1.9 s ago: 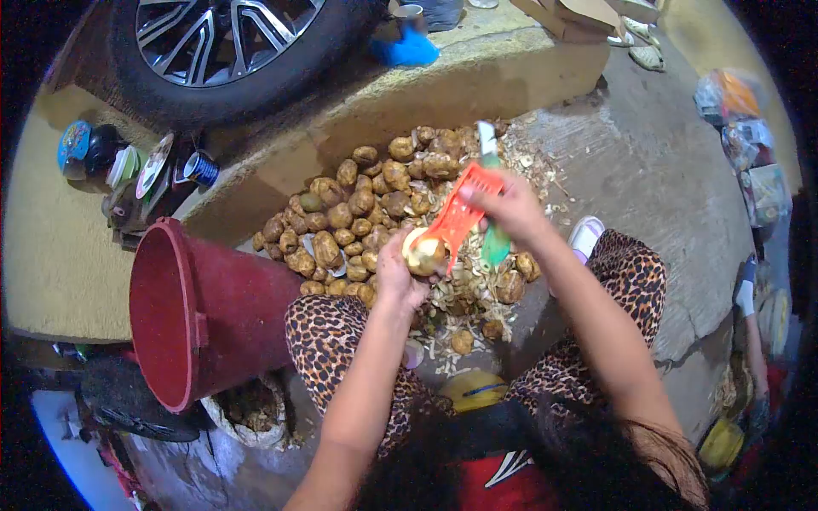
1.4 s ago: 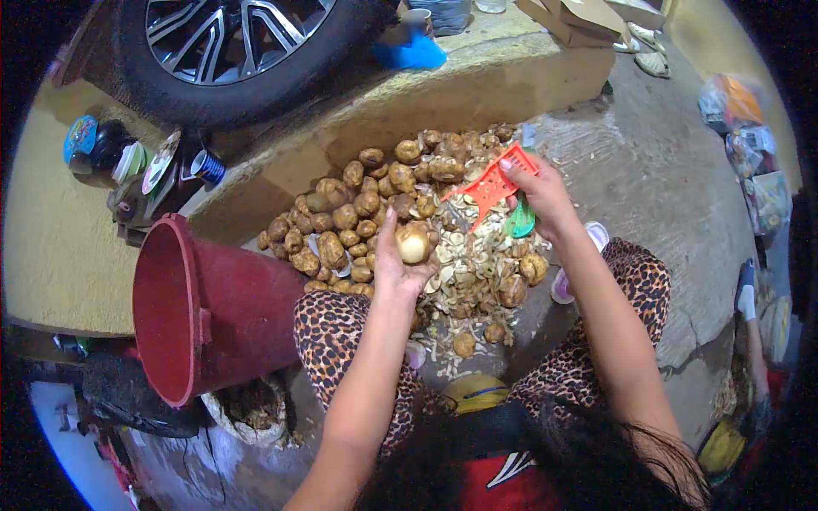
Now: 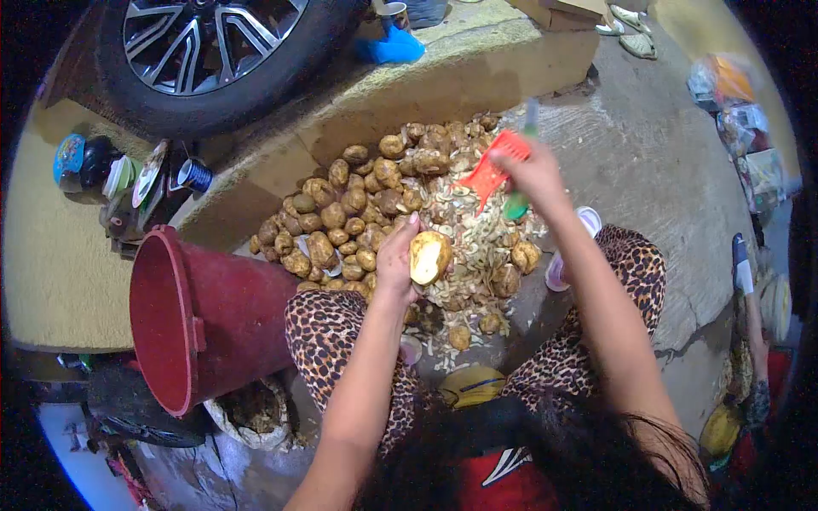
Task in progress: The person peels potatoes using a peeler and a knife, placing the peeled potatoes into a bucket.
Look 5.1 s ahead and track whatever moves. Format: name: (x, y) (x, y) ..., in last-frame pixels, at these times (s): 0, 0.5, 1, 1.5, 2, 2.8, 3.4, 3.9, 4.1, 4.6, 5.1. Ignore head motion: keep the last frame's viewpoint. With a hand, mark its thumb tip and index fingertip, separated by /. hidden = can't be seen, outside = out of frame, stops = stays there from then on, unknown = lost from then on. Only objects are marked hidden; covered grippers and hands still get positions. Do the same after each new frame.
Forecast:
partly peeled potato: (429, 257) (427, 235) (430, 236) (428, 234) (430, 227) (434, 236) (436, 248) (437, 246) (430, 245) stops
orange plastic peeler: (492, 170) (486, 174) (487, 165) (480, 179) (494, 171) (478, 195) (454, 219) (468, 204) (480, 183) (480, 185) (480, 190)
green-handled knife: (524, 156) (521, 163) (523, 159) (515, 171) (528, 167) (512, 180) (485, 182) (499, 186) (511, 171) (515, 168) (510, 176)
left hand: (410, 217)/(428, 226) (407, 212)/(430, 208) (403, 212)/(426, 209) (391, 209)/(412, 211) (453, 243)/(431, 210) (460, 253)/(433, 209) (463, 266)/(442, 218) (459, 274)/(441, 225) (455, 273)/(436, 223) (452, 274)/(435, 222) (455, 270)/(437, 213)
right hand: (489, 154)/(493, 158) (490, 152)/(494, 157) (492, 148)/(496, 152) (485, 164)/(489, 169) (500, 151)/(501, 158) (488, 168)/(491, 175) (453, 191)/(461, 192) (469, 181)/(477, 182) (484, 159)/(491, 165) (488, 162)/(494, 166) (482, 164)/(486, 172)

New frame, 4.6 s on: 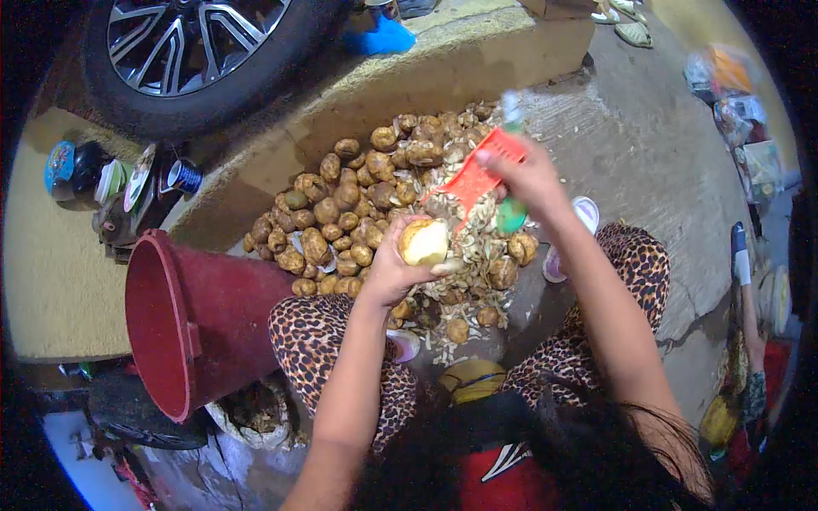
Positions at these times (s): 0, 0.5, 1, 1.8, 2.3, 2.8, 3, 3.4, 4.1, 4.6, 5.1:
partly peeled potato: (423, 243) (423, 239) (430, 249) (425, 259) (424, 256) (425, 249) (425, 245) (428, 255) (426, 260) (418, 243) (424, 252)
orange plastic peeler: (474, 179) (474, 185) (464, 191) (473, 185) (455, 215) (468, 186) (449, 216) (472, 181) (483, 177) (458, 204) (459, 192)
green-handled knife: (511, 161) (506, 169) (499, 170) (510, 176) (488, 193) (504, 176) (480, 170) (507, 159) (517, 162) (491, 188) (495, 173)
left hand: (447, 273)/(428, 219) (450, 269)/(430, 210) (444, 276)/(440, 226) (437, 288)/(433, 230) (437, 282)/(432, 231) (449, 280)/(428, 216) (448, 272)/(433, 221) (434, 278)/(434, 231) (431, 288)/(434, 238) (441, 264)/(427, 221) (444, 287)/(429, 228)
right hand: (482, 155)/(489, 158) (476, 158)/(481, 166) (466, 162)/(476, 169) (478, 165)/(481, 171) (456, 186)/(460, 192) (473, 162)/(475, 170) (453, 185)/(462, 187) (479, 151)/(485, 156) (485, 153)/(493, 157) (462, 180)/(464, 186) (462, 168)/(470, 172)

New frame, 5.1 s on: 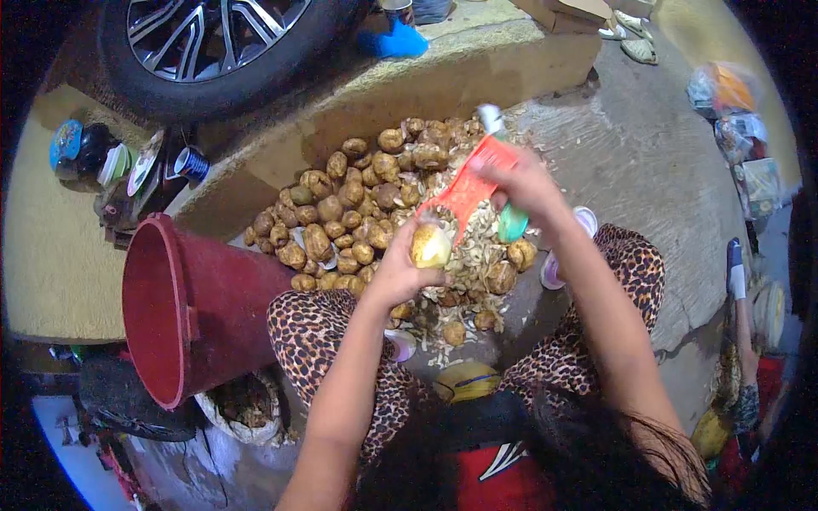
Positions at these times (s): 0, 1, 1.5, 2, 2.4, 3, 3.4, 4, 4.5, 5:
partly peeled potato: (431, 245) (432, 246) (441, 258) (444, 251) (444, 250) (439, 252) (439, 242) (447, 252) (449, 267) (443, 237)
orange plastic peeler: (468, 189) (481, 201) (500, 172) (472, 224) (467, 226) (502, 172) (508, 176) (493, 194) (502, 180) (500, 180)
green-handled knife: (502, 172) (514, 187) (536, 158) (506, 199) (498, 186) (539, 160) (545, 170) (525, 183) (534, 173) (530, 180)
left hand: (449, 280)/(436, 223) (457, 274)/(443, 215) (451, 291)/(451, 235) (465, 281)/(446, 222) (463, 279)/(450, 226) (460, 285)/(446, 229) (464, 272)/(446, 215) (468, 281)/(455, 238) (466, 300)/(461, 245) (465, 270)/(445, 207)
right hand: (473, 165)/(479, 170) (485, 176)/(491, 184) (506, 150)/(510, 156) (478, 194)/(484, 202) (466, 203)/(474, 203) (509, 153)/(510, 160) (520, 151)/(522, 161) (495, 178)/(498, 184) (506, 159)/(508, 166) (511, 161)/(507, 167)

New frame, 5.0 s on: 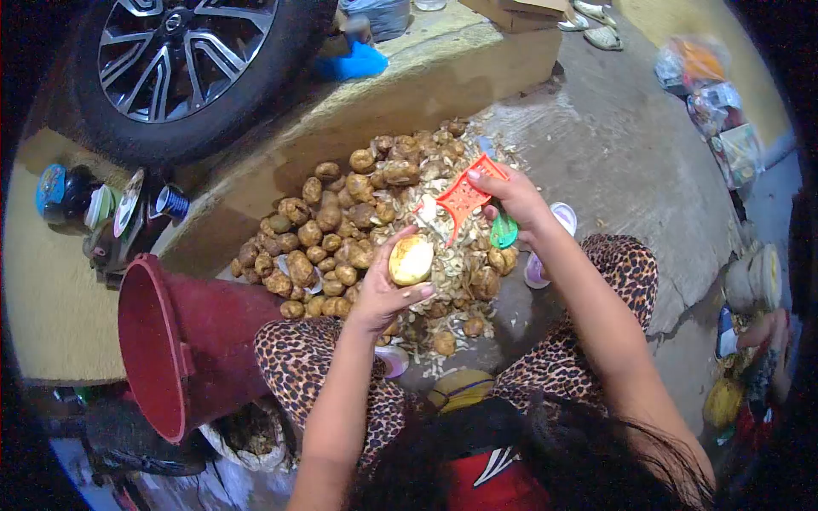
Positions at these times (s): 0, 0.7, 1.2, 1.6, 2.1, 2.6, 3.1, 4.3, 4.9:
partly peeled potato: (410, 261) (417, 264) (418, 268) (418, 260) (417, 271) (412, 267) (409, 259) (405, 260) (387, 255)
orange plastic peeler: (464, 195) (462, 198) (457, 201) (469, 185) (467, 186) (439, 227) (468, 181) (453, 216) (463, 187)
green-handled knife: (495, 192) (500, 175) (494, 182) (505, 181) (506, 166) (475, 195) (506, 174) (486, 189) (498, 173)
left hand: (434, 291)/(410, 229) (432, 286)/(413, 238) (430, 287)/(417, 245) (437, 286)/(418, 236) (435, 292)/(421, 255) (431, 282)/(413, 245) (430, 281)/(412, 238) (420, 280)/(406, 243) (366, 237)/(389, 231)
right hand: (472, 174)/(470, 181) (468, 178)/(472, 178) (461, 187)/(467, 188) (480, 165)/(482, 171) (467, 172)/(477, 176) (444, 199)/(454, 204) (477, 162)/(479, 168) (455, 190)/(464, 199) (469, 163)/(473, 171)

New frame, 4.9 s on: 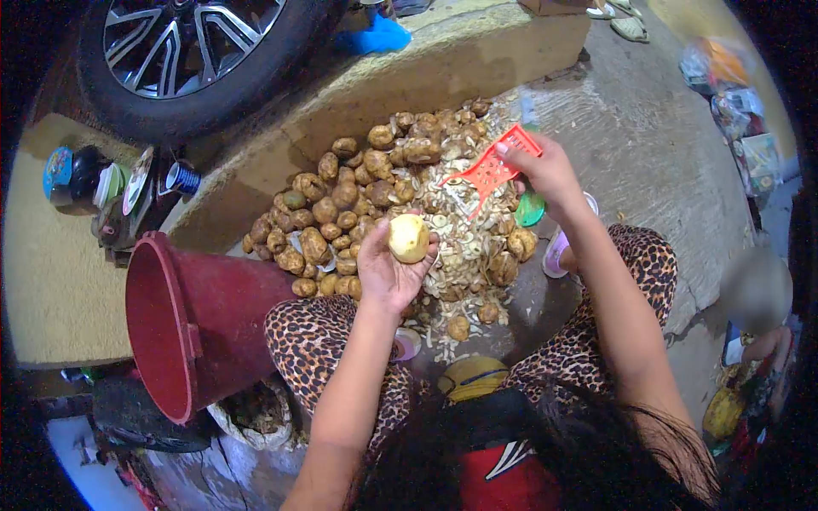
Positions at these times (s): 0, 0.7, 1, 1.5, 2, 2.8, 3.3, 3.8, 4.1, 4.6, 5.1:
partly peeled potato: (409, 238) (414, 248) (411, 241) (411, 237) (399, 238) (168, 301) hidden hidden hidden hidden hidden
orange plastic peeler: (492, 170) (449, 209) (442, 213) (438, 213) (428, 213) (453, 178) (427, 199) (443, 201) (440, 199) (410, 172) (466, 240)
green-handled knife: (529, 158) (487, 179) (485, 178) (483, 177) (472, 177) (495, 135) (452, 150) (461, 159) (461, 156) (429, 121) (479, 177)
large round brown potato: hidden hidden hidden hidden hidden hidden hidden hidden (288, 222) (289, 176) (368, 249)
left hand: (388, 218)/(412, 212) (398, 221)/(417, 225) (389, 220)/(415, 214) (388, 219)/(411, 212) (373, 217)/(396, 212) (157, 303)/(160, 285) (176, 237)/(164, 232) (306, 218)/(291, 212) (311, 215)/(290, 213) (284, 202)/(284, 159) (324, 227)/(365, 220)
right hand: (499, 146)/(503, 154) (454, 187)/(464, 191) (451, 188)/(459, 192) (447, 189)/(456, 193) (443, 188)/(450, 187) (460, 160)/(470, 162) (427, 184)/(444, 180) (443, 190)/(462, 186) (442, 190)/(463, 185) (411, 160)/(432, 155) (465, 227)/(482, 218)

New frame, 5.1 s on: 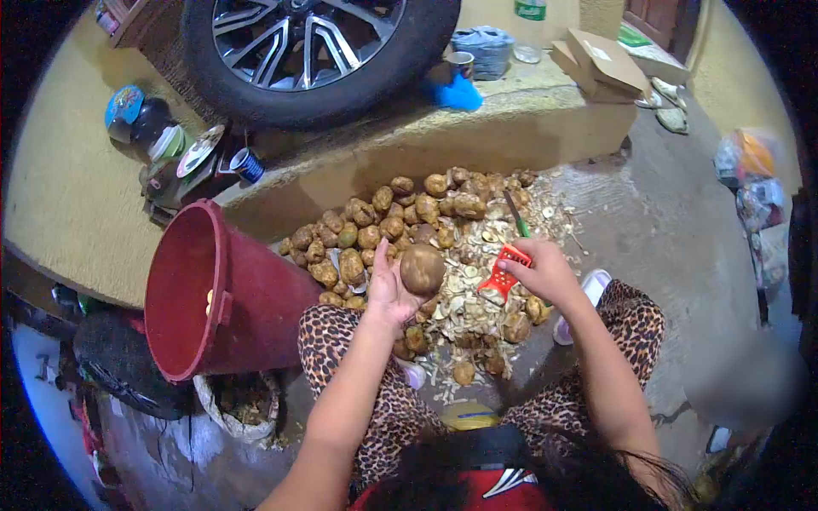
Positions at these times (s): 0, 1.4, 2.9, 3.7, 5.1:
orange plastic peeler: (504, 276) (499, 297) (468, 313) (467, 302) (473, 322)
green-handled knife: (523, 229) (507, 251) (460, 287) (465, 282) (464, 295)
large round brown potato: (422, 268) (452, 257) (442, 263) (442, 282) (447, 277)
left hand: (392, 240)/(424, 245) (465, 282)/(458, 247) (456, 286)/(438, 253) (446, 314)/(453, 276) (453, 306)/(450, 264)
right hand: (505, 265)/(518, 262) (500, 292)/(509, 285) (477, 318)/(480, 312) (485, 302)/(484, 299) (479, 328)/(483, 319)

